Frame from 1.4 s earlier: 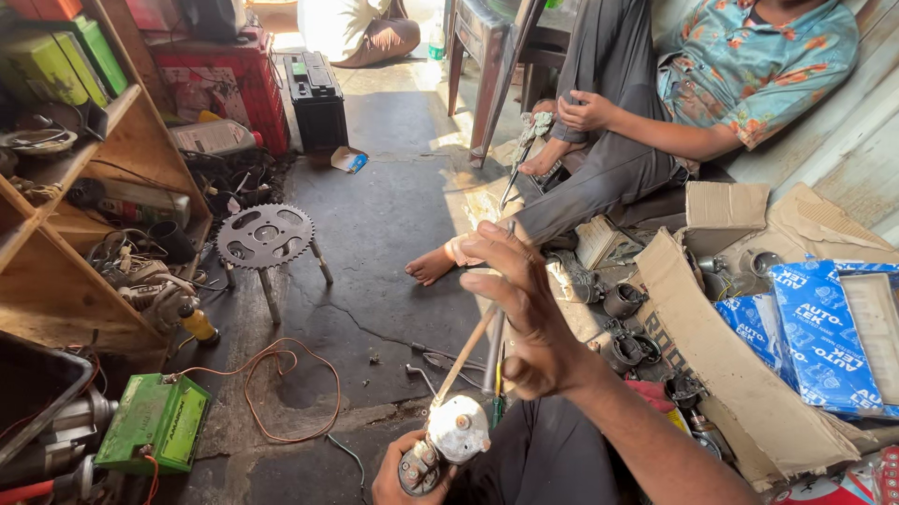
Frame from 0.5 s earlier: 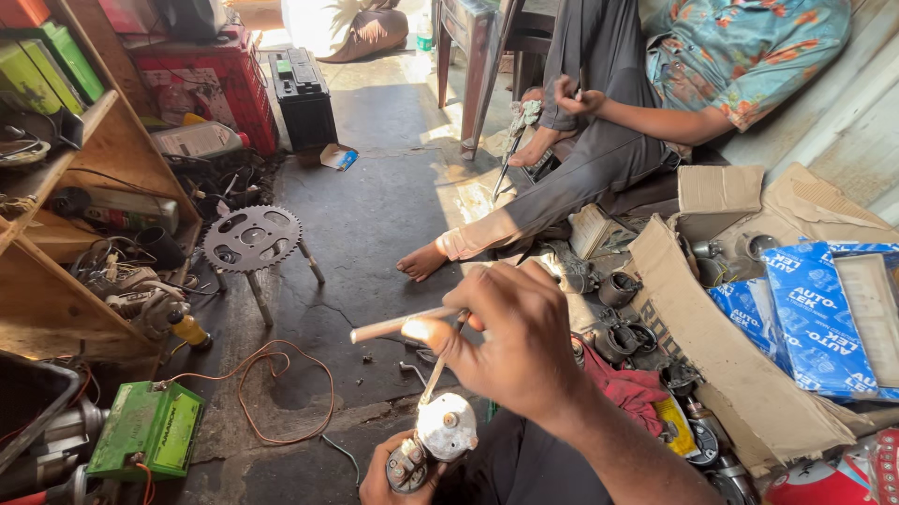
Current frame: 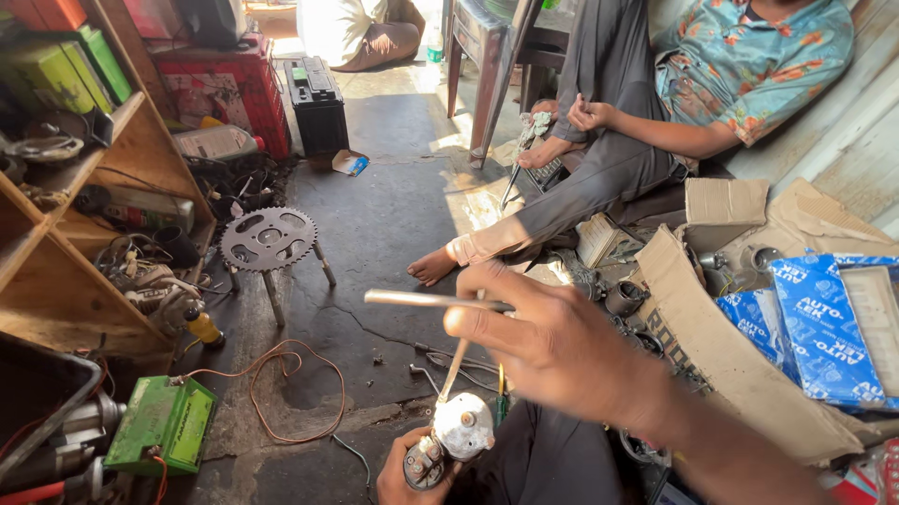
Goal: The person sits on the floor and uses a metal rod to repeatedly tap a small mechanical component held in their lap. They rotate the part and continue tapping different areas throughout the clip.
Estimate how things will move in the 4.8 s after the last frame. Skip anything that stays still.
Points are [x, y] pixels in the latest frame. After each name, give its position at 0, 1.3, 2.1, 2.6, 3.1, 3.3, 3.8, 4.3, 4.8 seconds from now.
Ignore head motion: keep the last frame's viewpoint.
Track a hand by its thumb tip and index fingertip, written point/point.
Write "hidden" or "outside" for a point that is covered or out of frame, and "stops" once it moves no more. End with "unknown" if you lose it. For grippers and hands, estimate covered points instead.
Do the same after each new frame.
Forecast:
small starter motor with silver cap: [451, 436] [457, 434] [457, 439] [460, 433] [457, 435] [457, 435] [455, 433] [458, 429] [467, 425]
metal T-handle socket wrench: [465, 341] [469, 349] [479, 350] [474, 341] [462, 350] [463, 355] [475, 342] [482, 334] [472, 343]
left hand: [461, 461]/[428, 425] [466, 464]/[423, 433] [465, 466]/[423, 436] [469, 463]/[431, 437] [465, 462]/[423, 439] [465, 465]/[424, 442] [463, 460]/[419, 436] [440, 443]/[409, 402] [451, 406]/[439, 392]
right hand: [480, 343]/[459, 325] [469, 312]/[486, 321] [445, 294]/[486, 321] [510, 406]/[465, 305] [469, 382]/[488, 307] [428, 347]/[483, 297] [440, 336]/[486, 294] [443, 323]/[490, 286] [458, 387]/[484, 313]

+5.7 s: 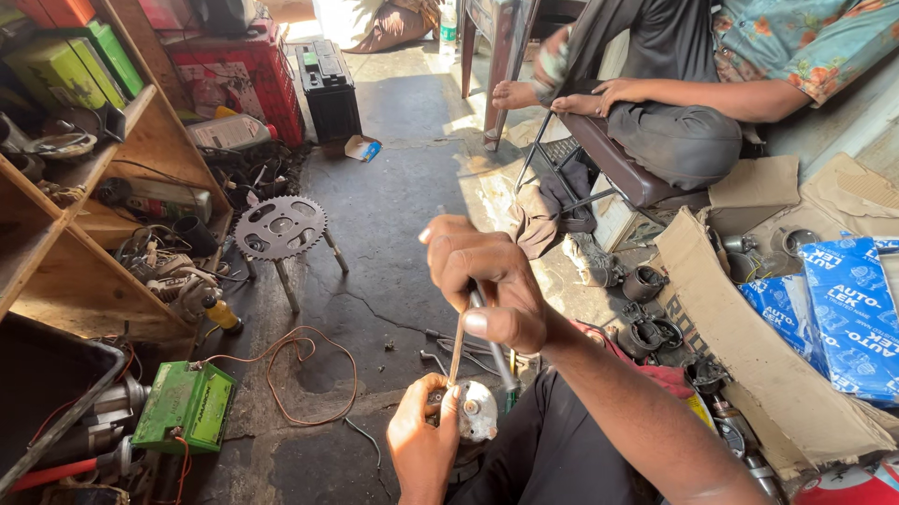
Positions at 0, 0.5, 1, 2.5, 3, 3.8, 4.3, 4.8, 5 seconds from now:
metal T-handle socket wrench: [464, 323] [470, 320] [470, 321] [463, 339] [452, 349] [516, 396] [518, 380] stops
left hand: [456, 388]/[442, 379] [455, 391]/[445, 377] [470, 450]/[432, 418] [477, 447]/[438, 414] [477, 452]/[435, 422] [513, 437]/[500, 421] [514, 435]/[499, 413] [484, 445]/[448, 393] [484, 444]/[440, 399]
right hand: [478, 325]/[480, 305] [474, 296]/[484, 298] [499, 374]/[458, 306] [445, 359]/[493, 296] [419, 349]/[472, 298] [498, 429]/[542, 340] [527, 436]/[525, 343] [534, 433]/[536, 348] [528, 437]/[544, 338]

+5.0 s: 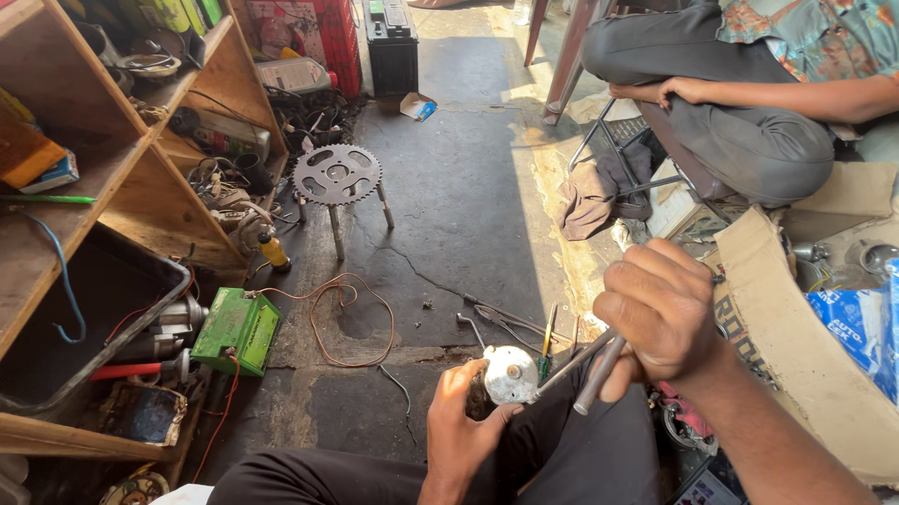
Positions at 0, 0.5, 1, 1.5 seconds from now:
metal T-handle socket wrench: [590, 352] [609, 354] [598, 350] [572, 349]
right hand: [597, 399]/[614, 311] [572, 341]/[627, 315] [689, 323]/[620, 318] [659, 359]/[618, 323]

